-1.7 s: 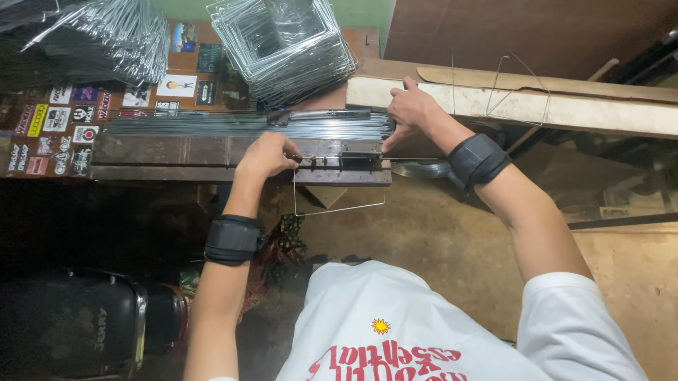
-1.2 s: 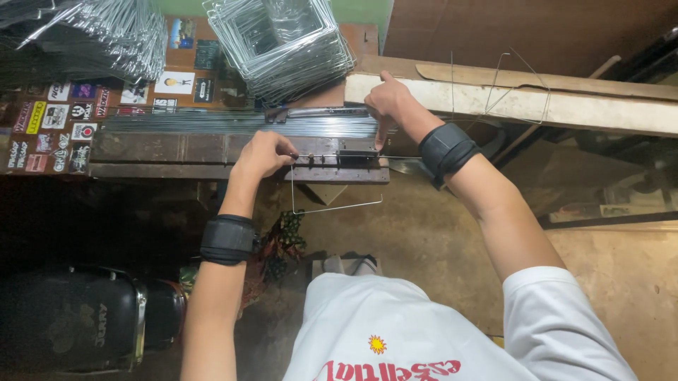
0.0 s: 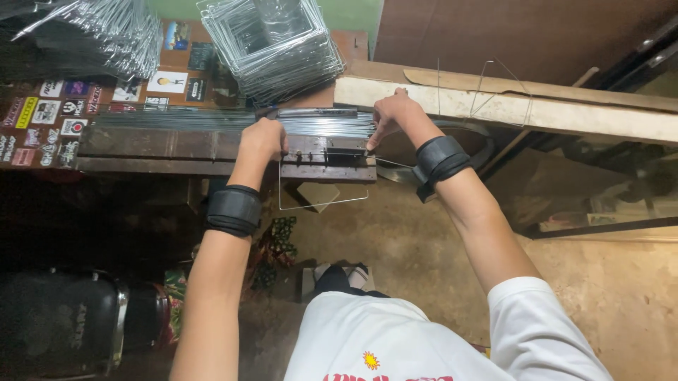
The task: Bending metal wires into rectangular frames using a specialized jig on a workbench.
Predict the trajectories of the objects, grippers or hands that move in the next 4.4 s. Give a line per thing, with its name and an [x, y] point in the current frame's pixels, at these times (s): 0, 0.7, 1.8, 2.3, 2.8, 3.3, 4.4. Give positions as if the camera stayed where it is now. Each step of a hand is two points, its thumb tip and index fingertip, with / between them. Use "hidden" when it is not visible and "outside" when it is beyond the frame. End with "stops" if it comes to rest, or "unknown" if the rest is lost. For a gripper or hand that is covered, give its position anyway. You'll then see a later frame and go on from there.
metal bending tool with wooden handle: [386, 120] [396, 126] [406, 147] [406, 145] [405, 133] [403, 144] [402, 176]
right hand: [373, 151]/[388, 132] [377, 152]/[401, 140] [375, 154]/[401, 155] [375, 154]/[400, 156] [373, 156]/[395, 148] [369, 158]/[398, 158] [367, 165]/[389, 180]

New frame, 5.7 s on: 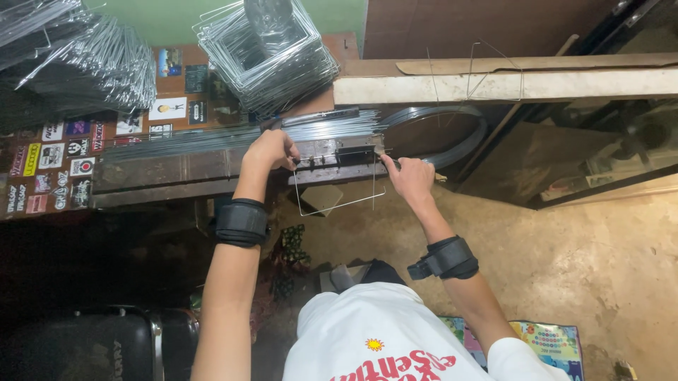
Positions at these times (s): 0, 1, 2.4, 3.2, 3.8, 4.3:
bent wire frame: [339, 183] [339, 183] [344, 187] [374, 184] [357, 189] [358, 192]
metal bending tool with wooden handle: [414, 168] [414, 160] [402, 192] [411, 153] [395, 152] [405, 153]
left hand: [290, 170]/[292, 158] [291, 170]/[293, 158] [299, 171]/[301, 155] [320, 157]/[319, 142] [330, 164]/[328, 149] [328, 169]/[325, 150]
right hand: [382, 156]/[401, 170] [384, 162]/[399, 158] [383, 196]/[381, 185] [401, 152]/[393, 145] [384, 149]/[378, 143] [391, 148]/[389, 142]

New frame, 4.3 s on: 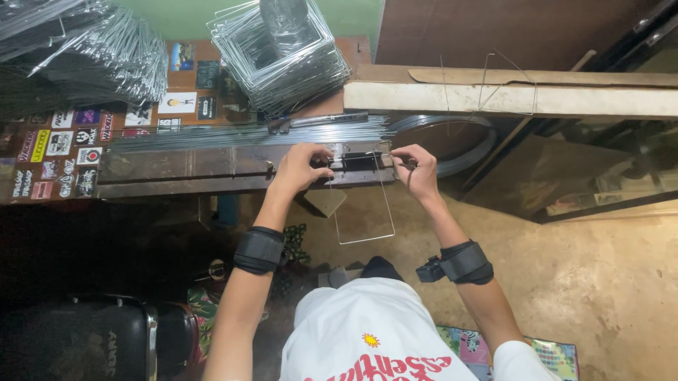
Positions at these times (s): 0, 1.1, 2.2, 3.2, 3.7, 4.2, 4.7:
metal bending tool with wooden handle: [410, 163] [417, 126] [390, 116] [413, 133] [419, 137] [416, 132] [419, 145]
left hand: [332, 175]/[330, 155] [325, 171]/[333, 161] [315, 166]/[323, 162] [321, 164]/[324, 157] [321, 162]/[326, 159] [325, 173]/[327, 162] [322, 175]/[325, 165]
right hand: [396, 157]/[394, 151] [390, 157]/[406, 143] [381, 158]/[385, 137] [384, 158]/[407, 146] [384, 160]/[401, 149] [387, 162]/[405, 149] [386, 163]/[413, 157]

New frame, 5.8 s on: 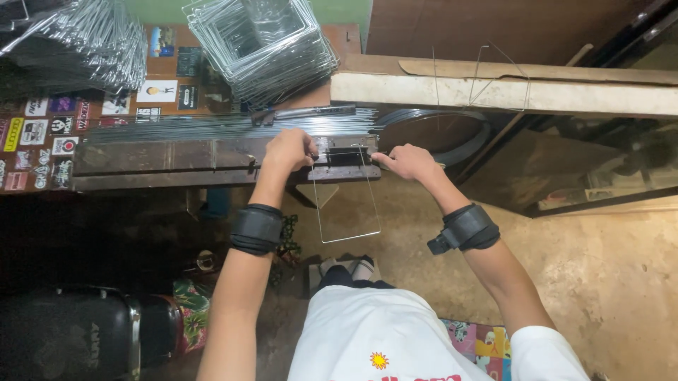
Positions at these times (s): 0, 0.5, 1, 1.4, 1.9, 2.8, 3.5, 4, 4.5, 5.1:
bent wire frame: [344, 195] [343, 193] [340, 192] [341, 191] [345, 191] [344, 192] [347, 182] [346, 167] stops
metal bending tool with wooden handle: [410, 161] [408, 164] [404, 164] [405, 165] [406, 162] [383, 193] [386, 182] [392, 159] stops
left hand: [310, 163]/[312, 153] [309, 160]/[311, 146] [306, 158]/[309, 150] [307, 159]/[309, 148] [308, 159]/[311, 149] [310, 158]/[314, 148] [330, 161]/[326, 136] [314, 135]/[295, 155] [324, 148]/[303, 156] [307, 140]/[309, 126]
right hand: [374, 155]/[399, 169] [372, 153]/[395, 169] [369, 153]/[392, 171] [370, 152]/[392, 170] [371, 152]/[394, 167] [364, 199]/[366, 192] [370, 177]/[367, 166] [381, 151]/[380, 138] [380, 147]/[376, 136] [377, 149]/[375, 141]

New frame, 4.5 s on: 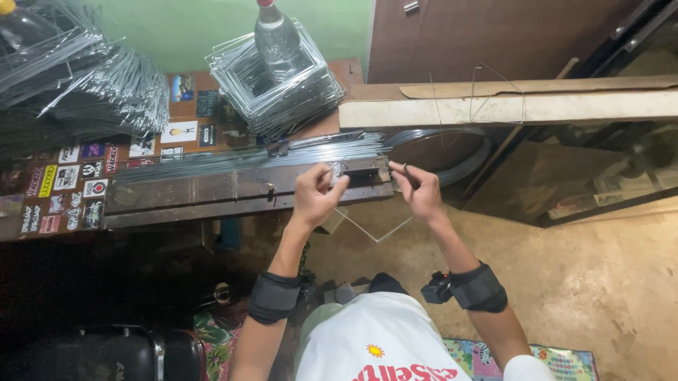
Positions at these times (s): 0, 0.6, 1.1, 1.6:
bent wire frame: [371, 193] [366, 190] [375, 181] [374, 169]
metal bending tool with wooden handle: [411, 178] [410, 180] [421, 163] [433, 155]
left hand: [344, 178]/[324, 187] [328, 171]/[328, 157] [326, 178]/[332, 165] [317, 169]/[319, 155]
right hand: [397, 173]/[393, 162] [394, 175]/[392, 167] [403, 162]/[402, 156] [413, 151]/[417, 136]

